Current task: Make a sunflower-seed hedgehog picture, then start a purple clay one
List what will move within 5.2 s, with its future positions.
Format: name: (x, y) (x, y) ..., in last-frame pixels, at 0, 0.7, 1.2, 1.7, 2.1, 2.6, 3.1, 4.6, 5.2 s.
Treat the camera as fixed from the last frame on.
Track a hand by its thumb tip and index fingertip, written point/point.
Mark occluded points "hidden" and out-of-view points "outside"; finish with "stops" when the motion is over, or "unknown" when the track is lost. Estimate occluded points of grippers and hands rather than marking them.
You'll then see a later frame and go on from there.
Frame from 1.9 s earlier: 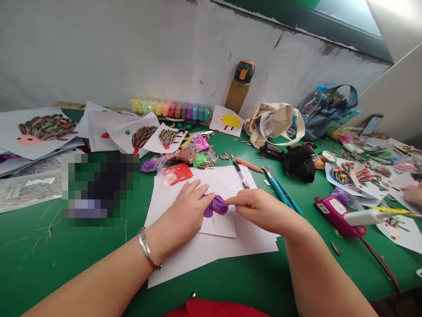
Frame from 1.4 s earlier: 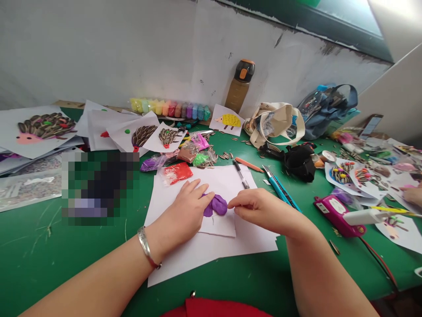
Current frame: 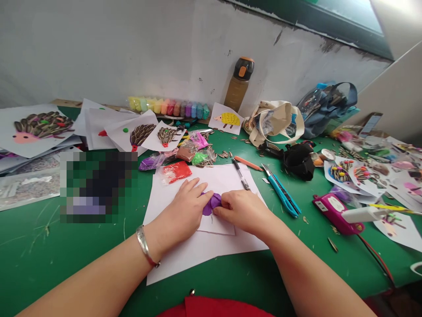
right hand: (218, 208)/(230, 214) (215, 208)/(224, 215) (219, 208)/(233, 216) (238, 193)/(233, 200) (238, 205)/(217, 201) (239, 200)/(219, 194) (236, 199)/(217, 191) (231, 210)/(213, 206) (229, 218)/(213, 213)

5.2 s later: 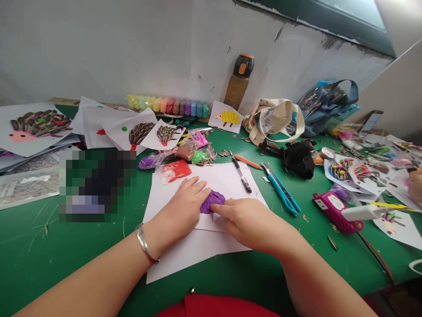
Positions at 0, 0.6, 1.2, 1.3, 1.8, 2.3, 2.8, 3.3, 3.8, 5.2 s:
left hand: (193, 204)/(211, 192) (192, 204)/(211, 191) (207, 199)/(215, 190) (211, 200)/(215, 192) (208, 199)/(214, 193) (191, 183)/(203, 180) (192, 190)/(205, 189) (191, 192)/(206, 189) (191, 192)/(205, 190) (191, 189)/(202, 188)
right hand: (230, 217)/(213, 212) (230, 218)/(212, 218) (227, 205)/(233, 203) (227, 203)/(233, 204) (228, 196)/(231, 203) (229, 191)/(220, 194) (228, 198)/(208, 193) (229, 199)/(209, 192) (228, 199)/(207, 193) (225, 199)/(202, 191)

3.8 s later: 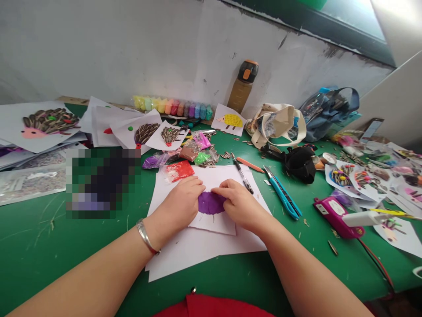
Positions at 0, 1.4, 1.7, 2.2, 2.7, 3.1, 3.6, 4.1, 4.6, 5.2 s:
left hand: (194, 193)/(208, 191) (194, 189)/(205, 189) (194, 189)/(204, 186) (194, 190)/(205, 187) (194, 190)/(205, 188) (194, 190)/(205, 188) (194, 191)/(206, 188) (194, 190)/(205, 188) (197, 191)/(206, 190) (188, 202)/(199, 193)
right hand: (230, 201)/(209, 193) (227, 200)/(204, 191) (231, 199)/(208, 188) (234, 198)/(212, 189) (233, 200)/(212, 193) (238, 200)/(214, 195) (236, 200)/(213, 193) (238, 210)/(216, 207) (235, 206)/(218, 204) (215, 240)/(212, 205)

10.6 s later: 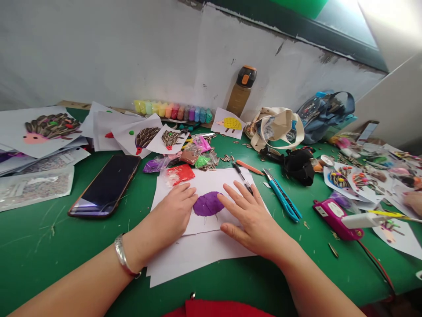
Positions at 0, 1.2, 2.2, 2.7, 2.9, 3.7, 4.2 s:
right hand: (224, 224)/(218, 196) (204, 233)/(204, 200) (203, 228)/(201, 199) (204, 219)/(203, 197) (206, 213)/(202, 196) (206, 212)/(202, 196) (203, 219)/(199, 199)

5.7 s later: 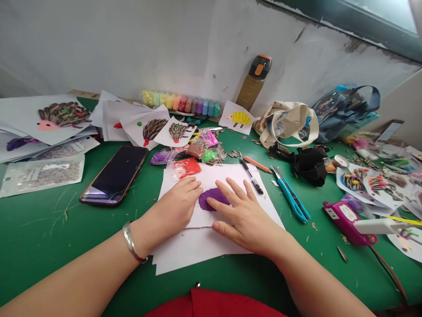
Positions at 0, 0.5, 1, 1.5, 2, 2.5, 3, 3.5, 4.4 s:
right hand: (212, 225)/(206, 202) (204, 230)/(200, 203) (206, 231)/(200, 204) (211, 221)/(207, 190) (216, 214)/(212, 190) (209, 227)/(205, 196) (207, 226)/(204, 194) (204, 222)/(201, 194) (229, 213)/(221, 193)

